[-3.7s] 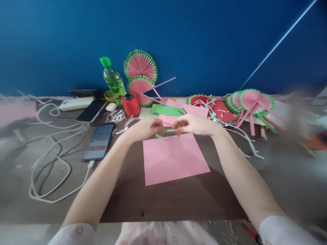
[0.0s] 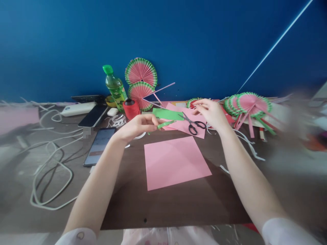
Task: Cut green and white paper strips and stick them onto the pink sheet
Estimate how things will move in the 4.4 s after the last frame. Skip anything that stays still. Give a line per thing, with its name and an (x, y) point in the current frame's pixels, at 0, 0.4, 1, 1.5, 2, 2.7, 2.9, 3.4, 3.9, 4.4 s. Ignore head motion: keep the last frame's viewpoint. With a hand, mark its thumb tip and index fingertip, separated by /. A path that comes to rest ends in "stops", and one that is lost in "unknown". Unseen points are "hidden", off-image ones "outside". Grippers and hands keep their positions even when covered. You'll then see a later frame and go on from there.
narrow green paper strip: (161, 125) (161, 128) (169, 126) (169, 124) (168, 122) (165, 123) (165, 124) (170, 127) (169, 134) (173, 134)
left hand: (160, 129)/(156, 128) (155, 128)/(155, 131) (168, 130)/(169, 135) (167, 124)/(169, 128) (168, 124)/(171, 126) (166, 124)/(168, 127) (166, 125)/(168, 128) (169, 129)/(171, 130) (160, 121)/(163, 130) (164, 140)/(166, 139)
right hand: (197, 107)/(192, 107) (176, 124)/(177, 127) (172, 125)/(171, 127) (170, 122)/(168, 124) (170, 123)/(171, 128) (192, 112)/(190, 115) (202, 113)/(199, 113) (171, 124)/(174, 131) (184, 119)/(185, 123) (188, 121)/(189, 124)

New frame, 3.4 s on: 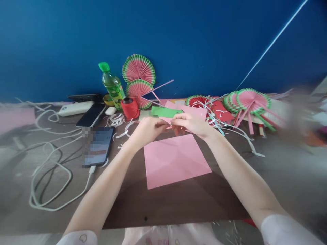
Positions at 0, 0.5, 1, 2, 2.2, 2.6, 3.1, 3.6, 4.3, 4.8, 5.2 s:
narrow green paper strip: (169, 125) (168, 132) (172, 132) (172, 129) (168, 131) (166, 134) (167, 141) stops
left hand: (168, 127)/(170, 129) (159, 120)/(162, 128) (163, 138)/(165, 138) (156, 139)/(156, 141) (153, 139)/(154, 138) (148, 140)/(149, 137) (149, 146)/(148, 146) stops
right hand: (169, 122)/(173, 130) (183, 117)/(184, 121) (187, 119)/(188, 122) (192, 120)/(194, 124) (190, 125)/(194, 130) (190, 129)/(192, 133) (188, 136)/(192, 139) stops

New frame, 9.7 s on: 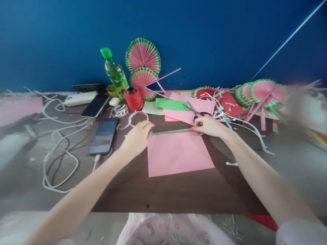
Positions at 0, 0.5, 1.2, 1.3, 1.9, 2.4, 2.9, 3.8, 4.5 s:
left hand: (151, 133)/(154, 129) (160, 151)/(162, 136) (164, 148)/(164, 135) (165, 147)/(164, 135) (170, 145)/(170, 134) (177, 143)/(178, 131) (181, 144)/(181, 131) stops

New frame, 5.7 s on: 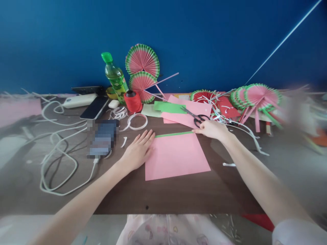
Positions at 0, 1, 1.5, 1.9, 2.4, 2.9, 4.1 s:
narrow green paper strip: (171, 135) (164, 136) (166, 122) stops
pink paper sheet: (175, 155) (170, 154) (171, 142) stops
black-handled scissors: (194, 116) (194, 116) (194, 116) (194, 116) (196, 116) (194, 116) (174, 114)
pale greenish-white paper sheet: (151, 111) (151, 111) (151, 111) (151, 108) (152, 107) hidden (144, 91)
left hand: (155, 147)/(156, 135) (148, 146)/(151, 134) (133, 119)/(138, 115) (152, 115)/(156, 110) (147, 112)/(154, 106) unknown
right hand: (192, 130)/(203, 135) (181, 135)/(179, 134) (183, 125)/(183, 124) (187, 119)/(184, 118) (201, 112)/(198, 111) (199, 120)/(196, 117) (171, 120)/(170, 122)

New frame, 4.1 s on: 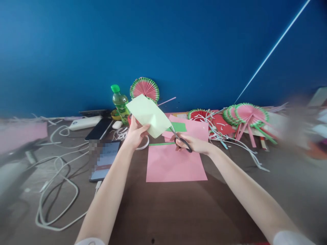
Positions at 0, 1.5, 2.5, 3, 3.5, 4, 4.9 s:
black-handled scissors: (177, 137) (184, 129) (175, 140) (175, 138) (176, 139) (176, 139) (177, 141)
pale greenish-white paper sheet: (149, 116) (166, 132) (150, 119) (150, 120) (150, 120) (153, 123) (158, 127)
left hand: (151, 125)/(143, 111) (165, 131)/(164, 129) (147, 122)/(147, 119) (148, 122)/(147, 120) (148, 123)/(148, 120) (155, 128)/(153, 123) (160, 132)/(159, 127)
right hand: (175, 141)/(173, 142) (176, 134)/(177, 133) (169, 146)/(175, 146) (169, 145)/(175, 145) (170, 146)/(177, 147) (172, 145)/(176, 147) (173, 145)/(177, 148)

